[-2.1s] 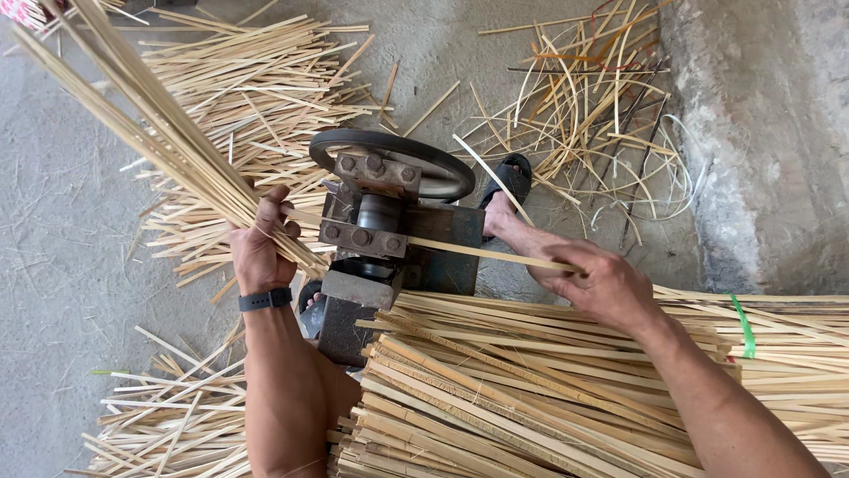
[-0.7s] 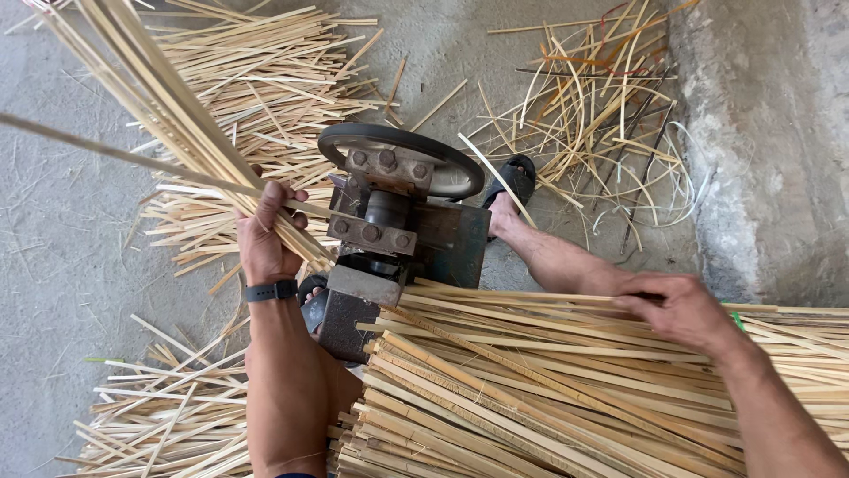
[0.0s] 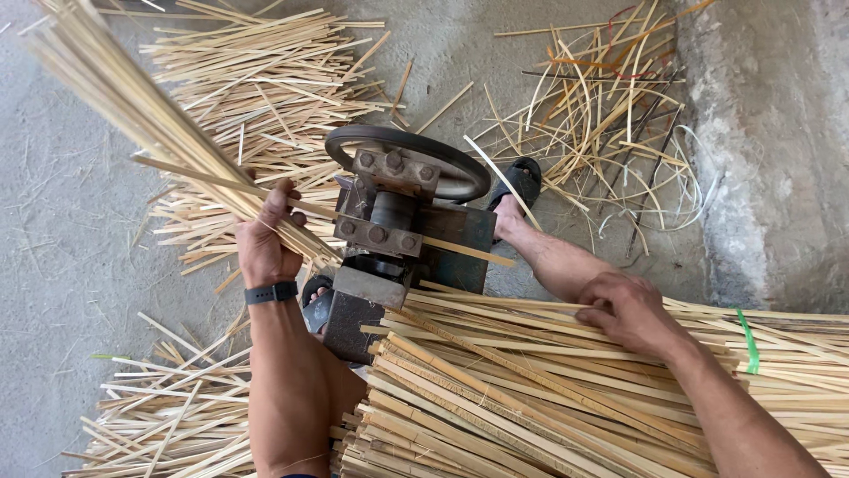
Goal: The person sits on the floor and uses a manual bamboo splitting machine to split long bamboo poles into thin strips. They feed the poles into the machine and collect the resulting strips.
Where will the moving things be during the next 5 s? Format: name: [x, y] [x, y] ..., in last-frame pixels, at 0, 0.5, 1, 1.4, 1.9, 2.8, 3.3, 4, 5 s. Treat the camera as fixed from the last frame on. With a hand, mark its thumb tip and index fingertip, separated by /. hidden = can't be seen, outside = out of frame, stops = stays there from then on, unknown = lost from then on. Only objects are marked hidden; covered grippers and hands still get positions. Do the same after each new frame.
bunch of split bamboo strips: [179, 143] [166, 158] [198, 139] [159, 157] [197, 151] [164, 162] [191, 131] [131, 140] [24, 325]
bamboo strip: hidden [575, 277] [172, 167] [159, 173] hidden hidden hidden hidden hidden
bamboo strip: hidden hidden hidden hidden hidden [574, 277] [245, 188] hidden hidden
left hand: [274, 191]/[251, 171] [242, 186]/[252, 190] [282, 188]/[264, 169] [236, 187]/[236, 173] [279, 192]/[267, 175] [238, 187]/[242, 176] [283, 187]/[276, 177] [197, 169]/[217, 182] [158, 312]/[152, 322]
right hand: [584, 314]/[586, 301] [604, 288]/[601, 283] [582, 325]/[583, 314] [595, 321]/[594, 313] [624, 297]/[622, 290] [622, 295]/[619, 289] [585, 318]/[586, 312] [578, 289]/[573, 288] [581, 318]/[583, 311]

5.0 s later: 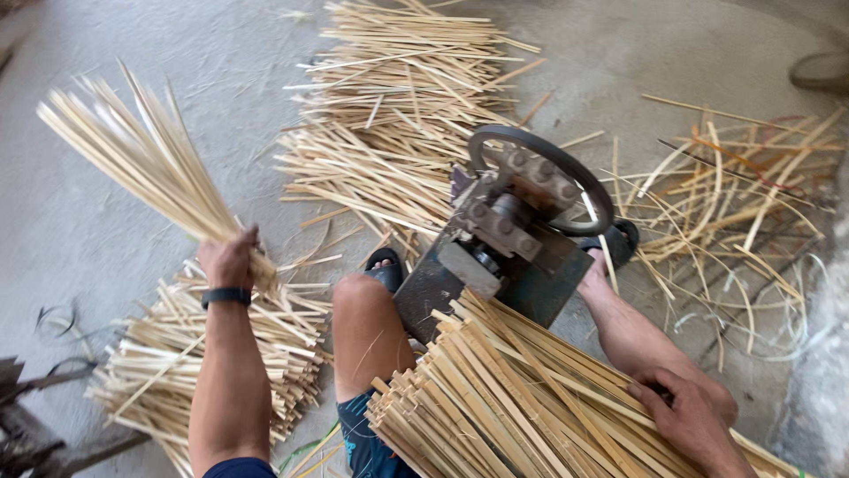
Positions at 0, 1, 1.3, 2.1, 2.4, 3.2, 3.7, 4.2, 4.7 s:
bunch of split bamboo strips: [170, 186] [162, 394] [162, 394] hidden hidden hidden hidden hidden hidden
bunch of split bamboo strips: hidden hidden hidden hidden hidden [349, 127] [381, 127] [368, 134] [379, 131]
bamboo strip: hidden [630, 333] [642, 318] [321, 122] [359, 127] hidden hidden hidden hidden
bamboo strip: hidden hidden hidden [662, 327] [548, 251] hidden hidden hidden hidden
bamboo strip: hidden hidden hidden hidden hidden [627, 304] [353, 119] hidden hidden
bamboo strip: hidden hidden hidden hidden hidden hidden hidden [634, 315] [356, 121]
left hand: [257, 220]/[249, 227] [306, 251]/[268, 238] [406, 180]/[396, 163] [364, 150]/[384, 143] [400, 154]/[408, 156] [372, 142]/[390, 142] [400, 143]/[418, 151] [392, 146]/[405, 152] [402, 140]/[420, 150]
right hand: [631, 389]/[633, 383] [680, 345]/[681, 341] [682, 342]/[683, 332] [637, 312]/[632, 306] [597, 308]/[603, 288] [628, 335]/[633, 307] [643, 384]/[641, 379] [645, 341]/[648, 324] [639, 380]/[637, 374]

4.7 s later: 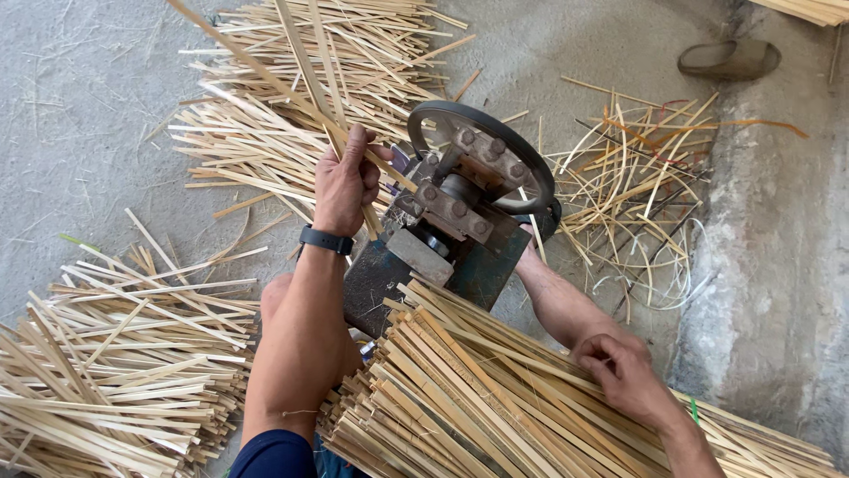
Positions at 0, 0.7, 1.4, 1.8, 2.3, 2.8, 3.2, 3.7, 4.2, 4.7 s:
bunch of split bamboo strips: [326, 114] [310, 106] [339, 98] [310, 106] [321, 101] [338, 105] [274, 105] [333, 107] [334, 94] [348, 76]
bamboo strip: hidden [590, 313] [331, 123] [267, 91] hidden hidden hidden hidden hidden hidden
bamboo strip: hidden hidden [571, 349] [593, 320] [570, 309] [290, 85] hidden hidden hidden hidden
bamboo strip: hidden hidden hidden hidden hidden hidden [601, 347] [613, 320] [611, 321] [400, 175]
left hand: [353, 127]/[373, 138] [339, 129]/[359, 140] [366, 133]/[375, 146] [326, 127]/[348, 137] [356, 136]/[359, 141] [362, 130]/[371, 143] [302, 124]/[325, 133] [374, 141]/[372, 138] [375, 138]/[373, 134] [379, 131]/[376, 138]
right hand: [579, 364]/[576, 358] [633, 344]/[631, 338] [593, 366]/[591, 357] [627, 341]/[624, 332] [587, 328]/[586, 313] [579, 391]/[575, 379] [650, 377]/[647, 364] [642, 353]/[644, 340] [638, 346]/[642, 333] [563, 374]/[569, 359]

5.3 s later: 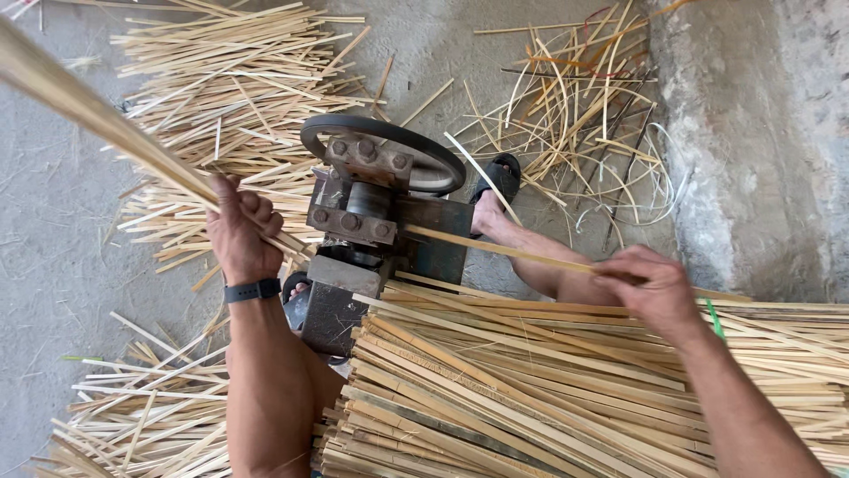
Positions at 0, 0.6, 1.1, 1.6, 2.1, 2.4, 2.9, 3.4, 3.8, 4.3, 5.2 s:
bunch of split bamboo strips: [143, 149] [169, 126] [153, 131] [163, 134] [163, 131] [177, 133] [116, 163] [175, 139] [153, 149] [166, 148] [166, 147]
bamboo strip: [570, 266] [145, 160] hidden hidden hidden hidden hidden hidden hidden hidden hidden
bamboo strip: hidden [583, 290] [529, 256] [144, 167] hidden hidden hidden hidden hidden hidden hidden
bamboo strip: hidden hidden hidden hidden [516, 257] [249, 188] hidden hidden hidden hidden hidden
bamboo strip: hidden hidden hidden hidden hidden hidden [568, 273] [254, 197] [108, 163] hidden hidden
bamboo strip: hidden hidden hidden hidden hidden hidden hidden hidden [581, 279] [394, 231] hidden
left hand: [212, 181]/[236, 181] [240, 173]/[251, 180] [227, 180]/[241, 183] [234, 175]/[244, 181] [240, 178]/[247, 180] [249, 174]/[255, 175] [200, 186]/[215, 191] [250, 182]/[250, 180] [220, 181]/[227, 186] [237, 181]/[241, 185] [244, 183]/[239, 182]
right hand: [592, 283]/[589, 269] [587, 299]/[581, 285] [538, 274]/[533, 252] [566, 309]/[562, 300] [536, 278]/[529, 250] [540, 320]/[538, 311] [570, 283]/[568, 271] [542, 318]/[541, 305] [595, 293]/[592, 284] [538, 301]/[541, 282] [551, 298]/[553, 278]

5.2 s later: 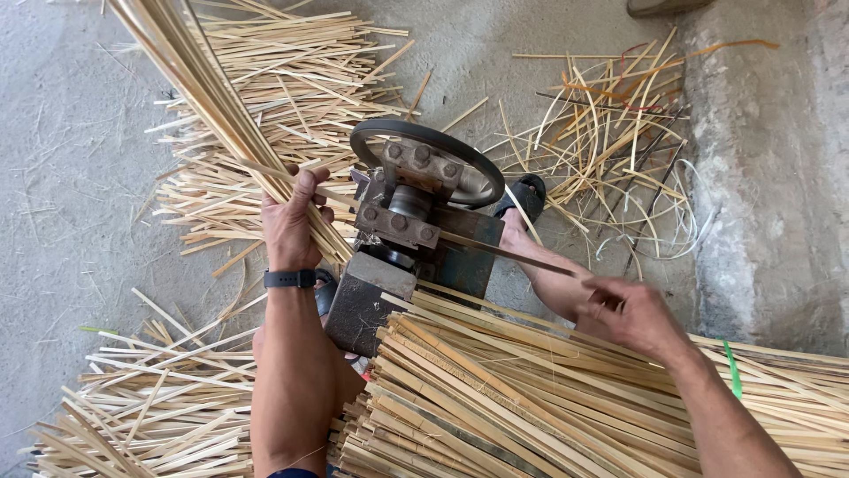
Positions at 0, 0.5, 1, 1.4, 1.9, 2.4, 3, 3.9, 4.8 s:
bunch of split bamboo strips: [236, 130] [208, 147] [252, 144] [245, 148] [235, 156] [253, 142] [250, 134] [252, 125] [229, 130]
bamboo strip: [431, 231] [163, 129] hidden hidden hidden hidden hidden hidden hidden
bamboo strip: hidden [614, 285] [386, 213] [207, 134] hidden hidden hidden hidden hidden
bamboo strip: hidden hidden hidden hidden [602, 317] [583, 279] [193, 142] hidden hidden
bamboo strip: hidden hidden hidden hidden hidden hidden hidden [563, 340] [466, 250]
left hand: [302, 172]/[295, 171] [261, 170]/[268, 175] [312, 171]/[306, 169] [283, 164]/[288, 166] [283, 173]/[281, 167] [322, 179]/[308, 171] [301, 168]/[300, 166] [317, 176]/[309, 172] [305, 181]/[293, 177]
right hand: [579, 317]/[581, 298] [622, 302]/[620, 287] [580, 341]/[581, 326] [590, 343]/[588, 336] [637, 330]/[634, 317] [570, 291]/[574, 268] [589, 342]/[584, 337] [557, 347]/[556, 340] [562, 307]/[566, 279]

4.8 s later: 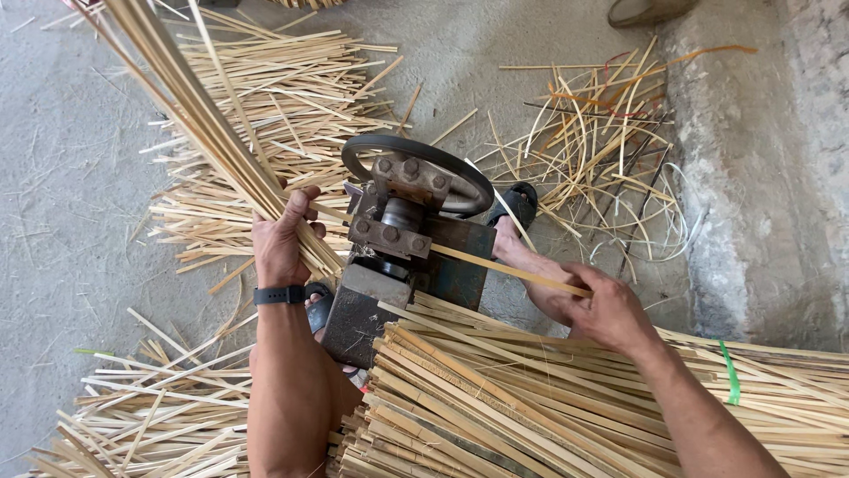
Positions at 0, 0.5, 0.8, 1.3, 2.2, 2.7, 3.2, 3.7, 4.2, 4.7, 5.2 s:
bunch of split bamboo strips: [219, 143] [207, 144] [176, 170] [222, 138] [203, 143] [224, 143] [186, 157] [231, 146] [165, 159] [235, 146] [211, 150]
bamboo strip: [458, 255] [169, 161] hidden hidden hidden hidden hidden hidden hidden hidden hidden
bamboo strip: hidden [596, 299] [603, 284] [359, 217] hidden hidden hidden hidden hidden hidden hidden
bamboo strip: hidden hidden hidden hidden [580, 289] [205, 165] hidden hidden hidden hidden hidden
bamboo strip: hidden hidden hidden hidden hidden hidden [577, 292] [189, 149] hidden hidden hidden
bamboo strip: hidden hidden hidden hidden hidden hidden hidden hidden [584, 324] [467, 253] [150, 159]
left hand: [296, 191]/[284, 187] [271, 185]/[273, 186] [253, 187]/[253, 187] [295, 187]/[291, 185] [284, 192]/[275, 180] [299, 190]/[293, 183] [269, 189]/[271, 185] [299, 187]/[290, 179] [257, 185]/[254, 175] [305, 194]/[289, 179] [277, 185]/[277, 179]
right hand: [554, 309]/[557, 281] [608, 314]/[607, 305] [610, 298]/[610, 289] [576, 346]/[572, 329] [581, 298]/[576, 289] [577, 341]/[577, 336] [582, 299]/[577, 290] [564, 336]/[567, 329] [592, 330]/[583, 322] [557, 303]/[557, 285] [604, 328]/[598, 320]

